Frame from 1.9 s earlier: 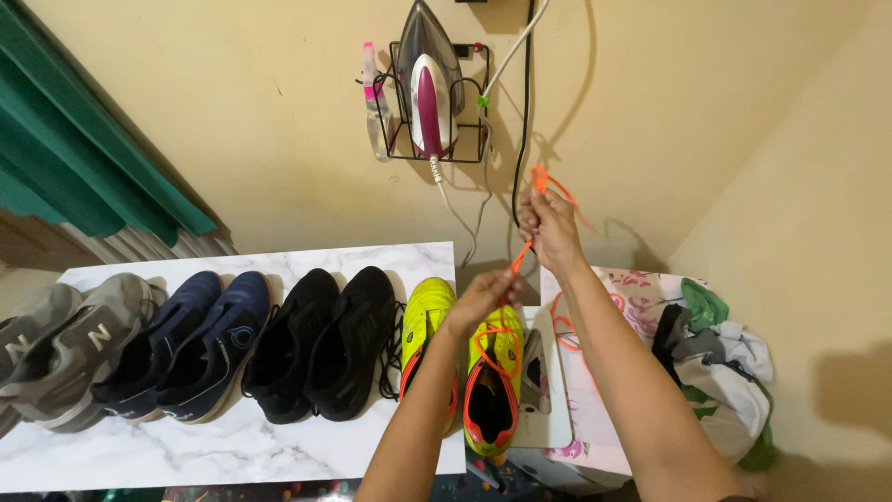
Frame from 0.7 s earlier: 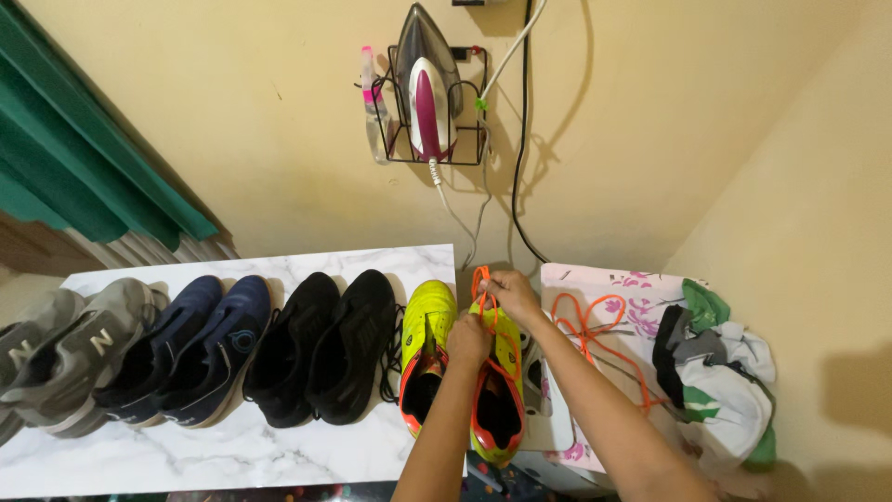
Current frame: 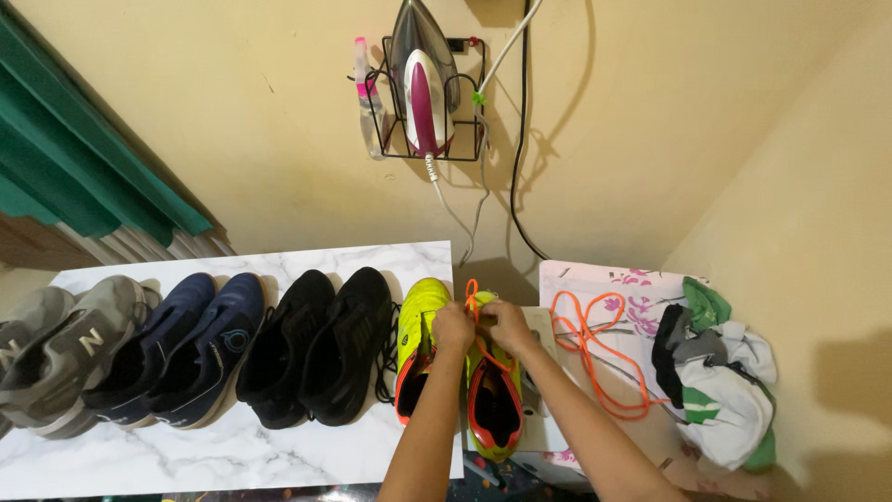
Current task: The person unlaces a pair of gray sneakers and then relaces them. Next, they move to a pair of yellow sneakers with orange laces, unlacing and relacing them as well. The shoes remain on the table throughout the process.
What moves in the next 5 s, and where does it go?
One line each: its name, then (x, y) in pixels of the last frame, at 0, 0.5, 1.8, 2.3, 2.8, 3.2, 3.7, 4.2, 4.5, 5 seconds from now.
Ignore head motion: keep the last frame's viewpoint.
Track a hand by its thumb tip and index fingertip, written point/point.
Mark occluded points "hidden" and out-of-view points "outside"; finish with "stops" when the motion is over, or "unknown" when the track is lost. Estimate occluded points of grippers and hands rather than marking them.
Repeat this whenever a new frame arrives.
orange shoelace: (472, 300) (467, 305) (466, 308) (493, 286) (493, 265) (508, 230) (475, 231) (506, 230) (507, 241) (505, 238)
left hand: (469, 312)/(464, 314) (458, 262)/(454, 271) (462, 308)/(461, 305) (472, 254)/(473, 264) (484, 223)/(495, 226) (506, 255)/(515, 267) (460, 192)/(475, 190) (502, 247)/(504, 244) (482, 238)/(504, 238) (478, 218)/(486, 224)
right hand: (482, 326)/(480, 313) (470, 330)/(479, 323) (469, 331)/(478, 318) (486, 254)/(486, 267) (501, 219)/(497, 219) (506, 195)/(496, 194) (491, 265)/(490, 254) (503, 225)/(494, 227) (502, 235)/(495, 239) (501, 233)/(496, 240)

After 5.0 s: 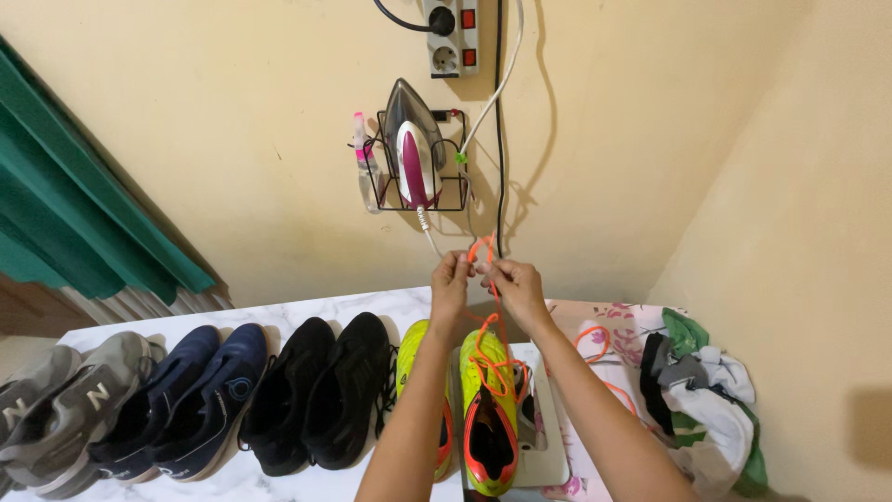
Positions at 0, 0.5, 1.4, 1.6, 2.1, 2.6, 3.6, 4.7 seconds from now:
orange shoelace: (491, 272) (484, 286) (466, 288) (467, 322) (482, 308) (479, 326) (465, 346) (488, 343)
left hand: (464, 255)/(472, 260) (468, 258)/(473, 266) (458, 258)/(464, 271) (454, 256)/(463, 264) (468, 286)/(489, 288) (470, 290)/(478, 297) (471, 298)/(476, 311) (470, 333)/(471, 342)
right hand: (486, 267)/(483, 274) (475, 256)/(471, 260) (509, 248)/(504, 255) (478, 282)/(465, 301) (473, 251)/(472, 262) (481, 332)/(476, 331) (477, 363)/(486, 363) (499, 341)/(497, 345)

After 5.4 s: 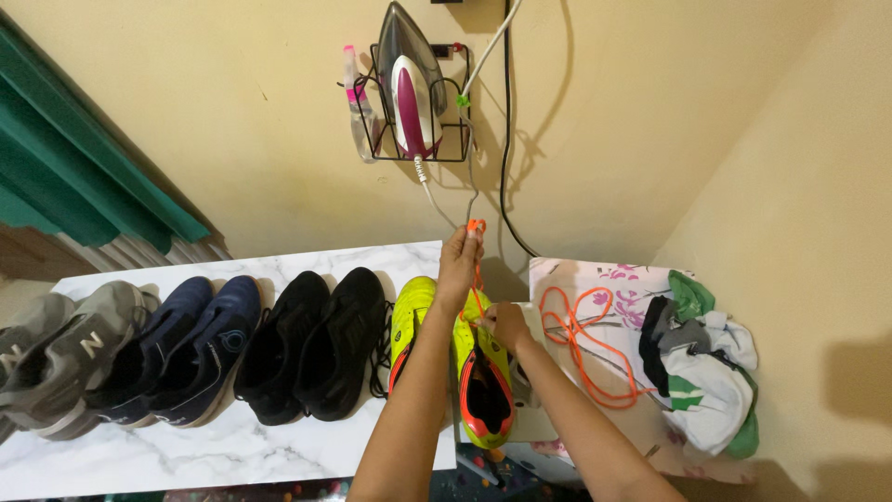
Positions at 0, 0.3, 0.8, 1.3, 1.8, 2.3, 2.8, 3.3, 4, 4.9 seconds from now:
orange shoelace: (477, 282) (480, 283) (491, 288) (474, 273) (507, 300) (494, 253) (477, 293) (471, 276) (477, 284) (469, 297)
left hand: (474, 231)/(483, 242) (473, 232)/(483, 239) (471, 242)/(478, 245) (450, 266)/(453, 258) (479, 331)/(462, 293) (456, 275)/(459, 289) (475, 279)/(469, 285) (467, 272)/(470, 283) (478, 311)/(459, 304) (464, 314)/(460, 314)
right hand: (478, 324)/(489, 323) (476, 322)/(487, 321) (475, 315)/(479, 299) (480, 284)/(487, 293) (505, 245)/(494, 252) (517, 245)/(513, 258) (472, 282)/(464, 277) (469, 276)/(462, 276) (478, 285)/(479, 294) (474, 305)/(475, 298)

